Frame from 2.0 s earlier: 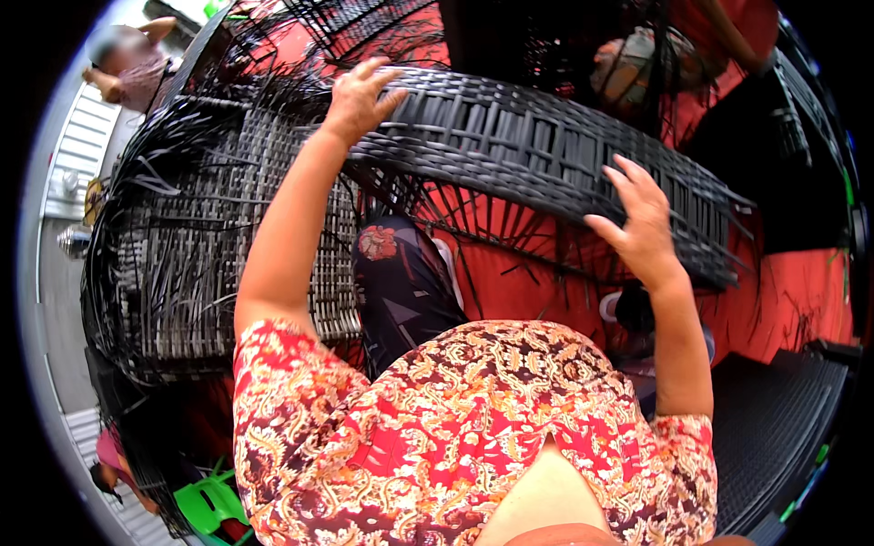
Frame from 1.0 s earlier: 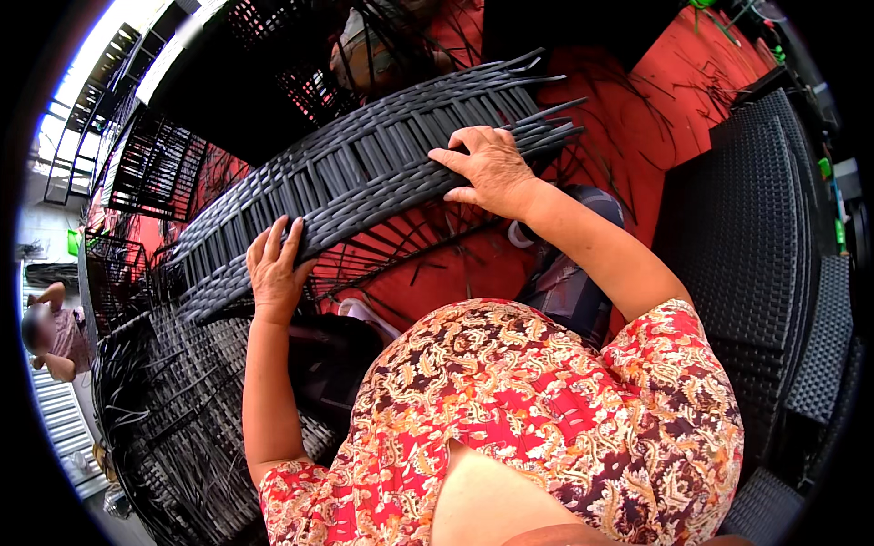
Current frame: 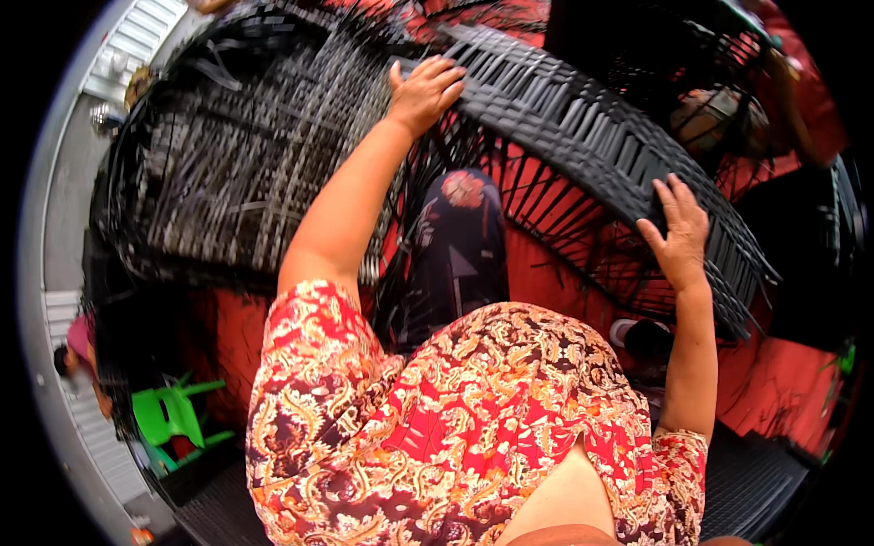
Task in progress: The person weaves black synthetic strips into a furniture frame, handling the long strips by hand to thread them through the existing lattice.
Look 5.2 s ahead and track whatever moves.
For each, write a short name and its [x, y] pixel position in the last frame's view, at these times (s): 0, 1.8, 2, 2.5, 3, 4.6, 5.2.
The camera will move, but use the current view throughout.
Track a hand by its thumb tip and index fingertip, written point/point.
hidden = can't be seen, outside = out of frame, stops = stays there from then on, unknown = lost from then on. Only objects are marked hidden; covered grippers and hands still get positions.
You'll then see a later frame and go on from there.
partly woven black furniture frame: [608, 147] [650, 153] [644, 151] [636, 150] [684, 108] [712, 111] [661, 99]
left hand: [461, 91]/[461, 73] [449, 176]/[449, 168] [481, 141]/[486, 136] [496, 105]/[493, 98] [508, 104]/[510, 99] [532, 96]/[533, 97] [463, 63]/[468, 65]
right hand: [643, 223]/[661, 184] [737, 283]/[757, 242] [737, 280]/[751, 247] [748, 271]/[758, 243] [780, 205]/[776, 188] [811, 258]/[812, 235] [768, 202]/[764, 184]

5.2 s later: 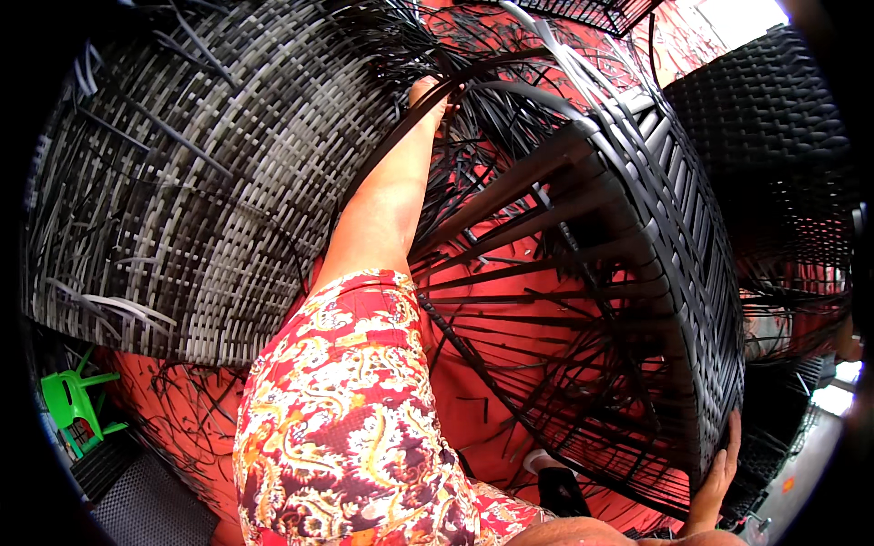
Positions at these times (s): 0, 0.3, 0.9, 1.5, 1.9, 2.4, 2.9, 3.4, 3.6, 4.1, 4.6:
partly woven black furniture frame: [686, 266] [684, 255] [653, 231] [660, 254] [660, 270] [671, 298] [663, 312] stops
long black synthetic strip: hidden hidden hidden [281, 386] [231, 414] hidden outside [593, 534] outside [547, 448] hidden
left hand: [452, 83]/[458, 87] [450, 74]/[454, 77] [432, 101]/[429, 116] [282, 405]/[272, 401] [237, 499]/[227, 492] unknown
right hand: [724, 450]/[734, 416] [724, 431]/[731, 397] [713, 426]/[723, 394] [706, 406]/[722, 377] [698, 416]/[720, 386] [694, 445]/[725, 421] unknown

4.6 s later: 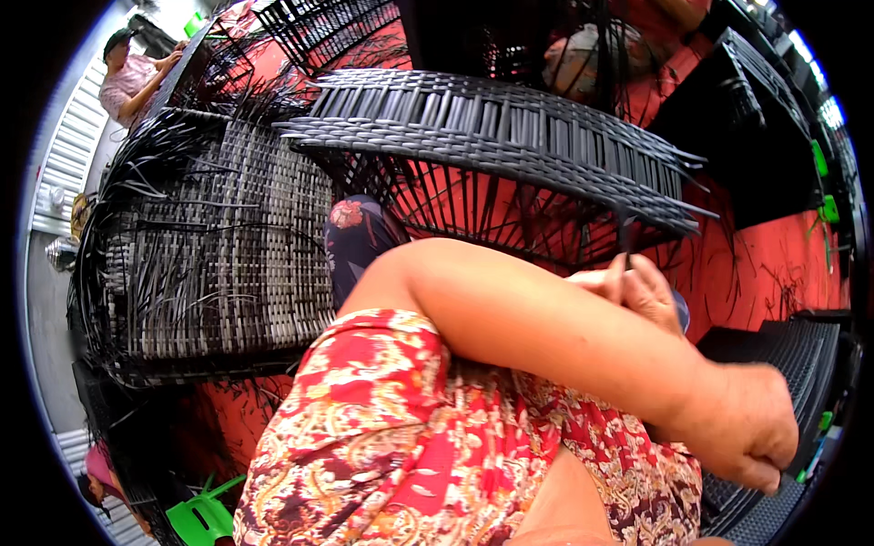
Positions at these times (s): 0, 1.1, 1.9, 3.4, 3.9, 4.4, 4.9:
long black synthetic strip: [625, 253] hidden [615, 239] [613, 274] [637, 266] [694, 184] [705, 191]
left hand: [751, 487]/[746, 454] [543, 128]/[545, 123] [601, 223]/[611, 247] [604, 272]/[611, 267] [616, 254]/[622, 250] [667, 172]/[674, 171] [678, 184]/[683, 184]

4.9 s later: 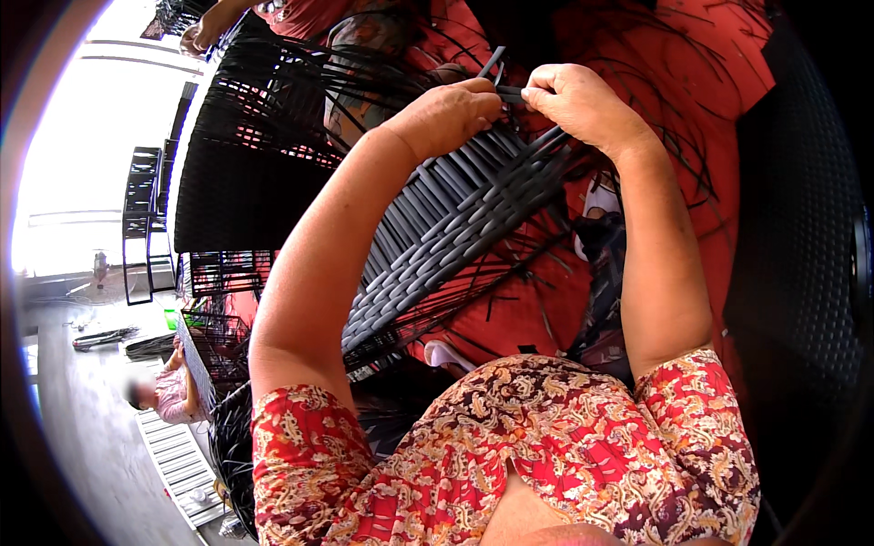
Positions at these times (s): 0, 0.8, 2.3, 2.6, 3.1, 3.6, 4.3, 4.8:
long black synthetic strip: [512, 93] [521, 109] [493, 137] [497, 137] [489, 128] [464, 151] [461, 127] [456, 131]
left hand: [490, 124]/[494, 116] [483, 138]/[496, 136] [486, 151]/[481, 136] [495, 153]/[483, 147] [471, 167]/[460, 167] [464, 161]/[455, 157] [448, 187]/[445, 176] [445, 169]/[451, 173]
right hand: [528, 93]/[538, 105] [539, 112]/[550, 123] [506, 139]/[516, 140] [506, 138]/[517, 134] [500, 127]/[501, 122] [471, 145]/[483, 144] [466, 120]/[475, 130] [463, 123]/[467, 131]

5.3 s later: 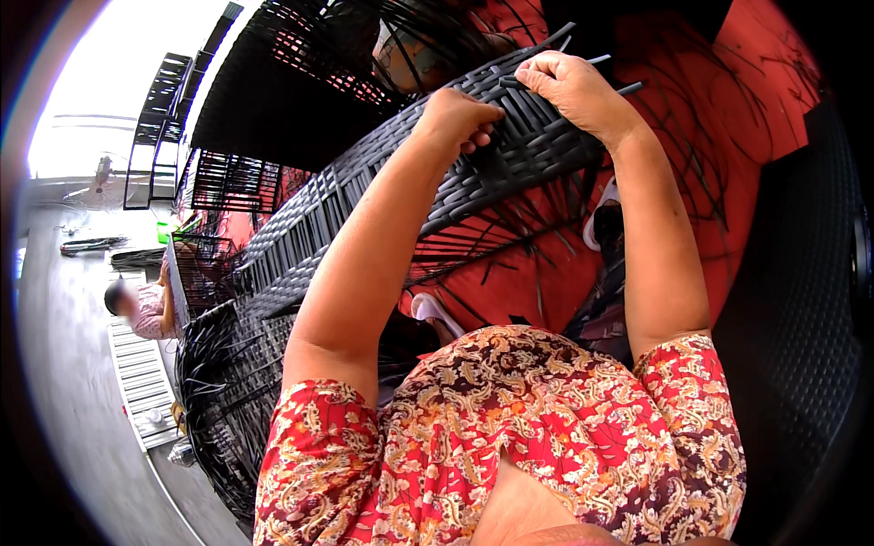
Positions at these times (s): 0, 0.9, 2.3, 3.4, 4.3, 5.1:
long black synthetic strip: [509, 82] [521, 97] [462, 125] [473, 124] [490, 129] [482, 133]
left hand: [502, 112]/[490, 123] [487, 111]/[503, 111] [461, 126]/[460, 128] [465, 126]/[459, 131] [459, 129]/[473, 124] [455, 135]/[470, 127]
right hand: [519, 70]/[526, 88] [531, 85]/[542, 92] [469, 124]/[484, 127] [479, 112]/[497, 119] [496, 111]/[505, 121] [489, 123]/[501, 130]

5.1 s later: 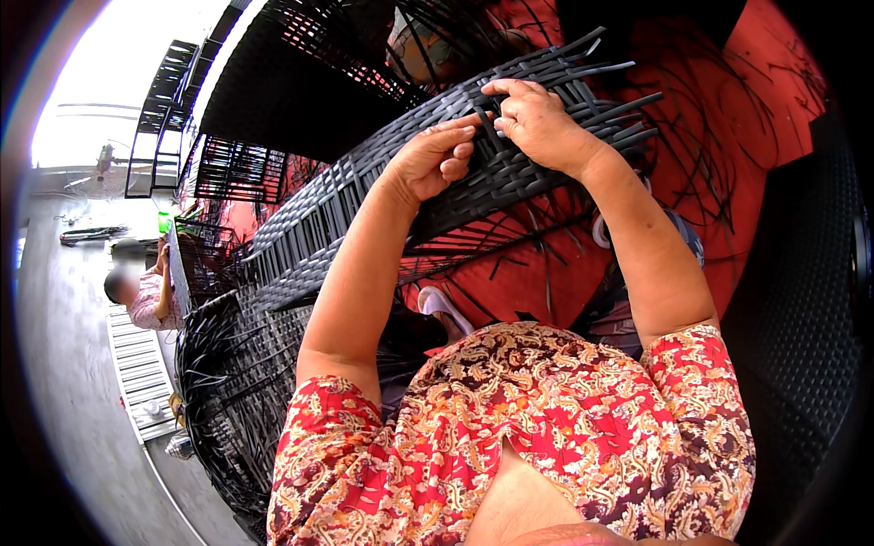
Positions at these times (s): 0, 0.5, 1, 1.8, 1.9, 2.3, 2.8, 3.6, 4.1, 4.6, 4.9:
long black synthetic strip: [494, 128] [484, 133] [453, 135] [465, 135] [470, 140] [463, 150] [427, 159] [443, 155] [433, 158] [444, 151] [444, 159]
left hand: [468, 128]/[482, 122] [481, 133]/[481, 133] [450, 139]/[445, 141] [436, 135]/[447, 135] [436, 139]/[451, 132] [459, 153]/[460, 156] [424, 160]/[425, 161] [434, 159]/[424, 174] [427, 154]/[427, 164] [420, 164]/[429, 158] [425, 169]/[436, 155]
right hand: [501, 119]/[513, 126] [491, 121]/[499, 123] [462, 132]/[476, 137] [475, 125]/[482, 124] [475, 130]/[478, 127] [466, 140]/[472, 139] [434, 154]/[442, 151] [438, 141]/[452, 146] [438, 146]/[443, 143] [451, 139]/[455, 133] [451, 153]/[452, 147]

